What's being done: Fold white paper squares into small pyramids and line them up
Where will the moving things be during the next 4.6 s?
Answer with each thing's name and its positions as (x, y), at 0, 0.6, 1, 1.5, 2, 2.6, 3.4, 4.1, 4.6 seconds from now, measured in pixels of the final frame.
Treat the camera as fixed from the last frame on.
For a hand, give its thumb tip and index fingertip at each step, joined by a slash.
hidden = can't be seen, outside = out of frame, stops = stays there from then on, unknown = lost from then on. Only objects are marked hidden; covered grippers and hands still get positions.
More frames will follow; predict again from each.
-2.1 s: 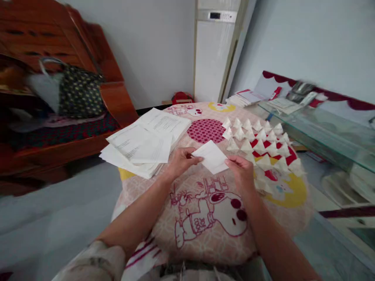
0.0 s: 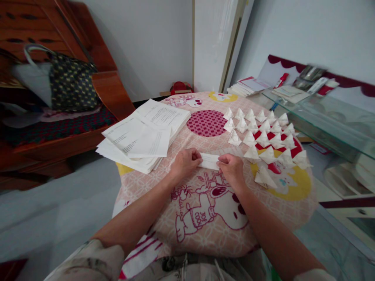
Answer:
left hand: (200, 160)/(199, 158) (199, 160)/(197, 160) (199, 160)/(196, 159) (199, 160)/(196, 159) (199, 160)/(205, 159) (204, 164)/(210, 161) (203, 165)/(209, 161) (204, 165)/(209, 160) (195, 162)/(206, 159)
right hand: (218, 163)/(216, 159) (218, 162)/(216, 163) (218, 162)/(216, 163) (218, 162)/(215, 162) (218, 162)/(215, 163) (219, 161)/(218, 162) (213, 167)/(209, 168) (212, 166)/(213, 167) (213, 167)/(213, 168)

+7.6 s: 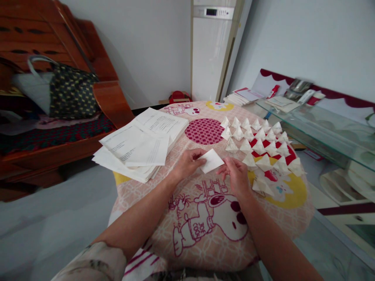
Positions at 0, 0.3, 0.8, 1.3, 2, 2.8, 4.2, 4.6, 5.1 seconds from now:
white paper sheet: (211, 161) (213, 165) (212, 165) (218, 162) (211, 170) (213, 168) stops
left hand: (208, 161)/(210, 159) (207, 162)/(213, 160) (207, 163)/(217, 158) (206, 167)/(211, 172) (198, 173)/(204, 177) (204, 169)/(205, 172) (204, 165)/(203, 166) stops
right hand: (224, 157)/(220, 165) (221, 160)/(221, 169) (219, 166)/(217, 168) (225, 165)/(226, 157) (223, 176)/(219, 170) (219, 182)/(214, 189) (216, 183)/(213, 188) stops

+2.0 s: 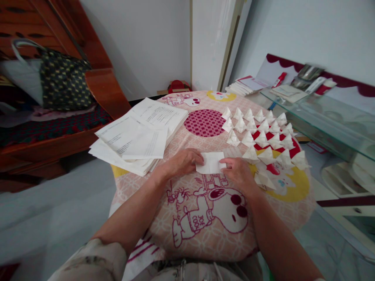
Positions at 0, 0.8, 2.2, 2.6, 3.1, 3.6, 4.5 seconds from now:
left hand: (198, 166)/(204, 170) (204, 162)/(204, 166) (204, 159)/(203, 160) (204, 158)/(202, 160) (204, 157)/(202, 159) (204, 157)/(202, 159) (192, 156)/(203, 150)
right hand: (224, 170)/(219, 163) (219, 175)/(213, 182) (216, 176)/(212, 182) (216, 177)/(213, 182) (216, 177)/(212, 180) (211, 176)/(210, 179) (212, 176)/(210, 180)

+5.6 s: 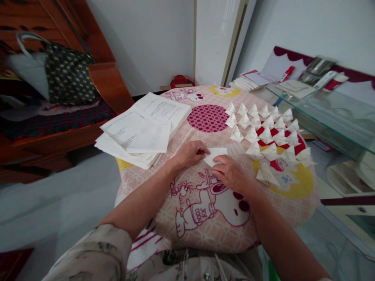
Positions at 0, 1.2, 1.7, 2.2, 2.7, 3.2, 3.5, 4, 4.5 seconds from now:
left hand: (202, 155)/(209, 154) (207, 163)/(213, 162) (207, 167)/(212, 169) (205, 171)/(212, 173) (205, 171)/(212, 172) (207, 175)/(214, 173) stops
right hand: (213, 170)/(214, 175) (220, 169)/(213, 168) (224, 165)/(219, 167) (219, 157)/(216, 161) (216, 156)/(213, 160) stops

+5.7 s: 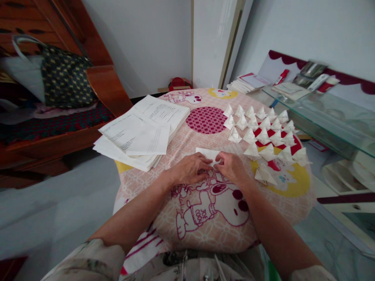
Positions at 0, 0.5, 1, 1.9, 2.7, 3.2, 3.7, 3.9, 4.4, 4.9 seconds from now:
left hand: (209, 177)/(213, 175) (209, 177)/(213, 174) (209, 179)/(213, 175) (210, 178)/(214, 174) (210, 178)/(214, 173) (210, 178)/(215, 176) (209, 178)/(212, 177) (209, 172)/(209, 174) (206, 168)/(209, 164) (205, 165)/(207, 164)
right hand: (217, 164)/(216, 163) (231, 154)/(228, 156) unknown

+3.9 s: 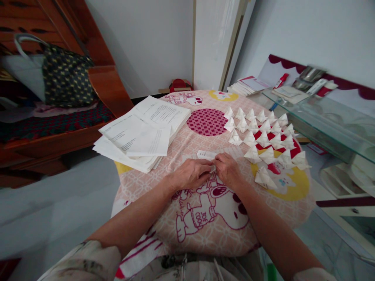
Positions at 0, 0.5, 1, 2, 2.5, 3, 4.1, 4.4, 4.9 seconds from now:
white paper sheet: (209, 157) (212, 159) (213, 159) (210, 157) (215, 159) (211, 160) (213, 147) (211, 151) (209, 164)
left hand: (209, 174)/(209, 176) (207, 169)/(209, 166) (205, 167)/(207, 166) (209, 172)/(214, 167) (210, 172)/(214, 167) (206, 168)/(204, 165) (203, 150)/(202, 144) (210, 161)/(207, 155) (197, 163)/(201, 158)
right hand: (215, 164)/(212, 167) (219, 169)/(214, 173) (221, 169)/(215, 173) (217, 157)/(216, 159) (229, 161)/(229, 161) (217, 160)/(215, 161) (222, 153)/(216, 149) (218, 153)/(214, 150) (220, 161)/(221, 162)

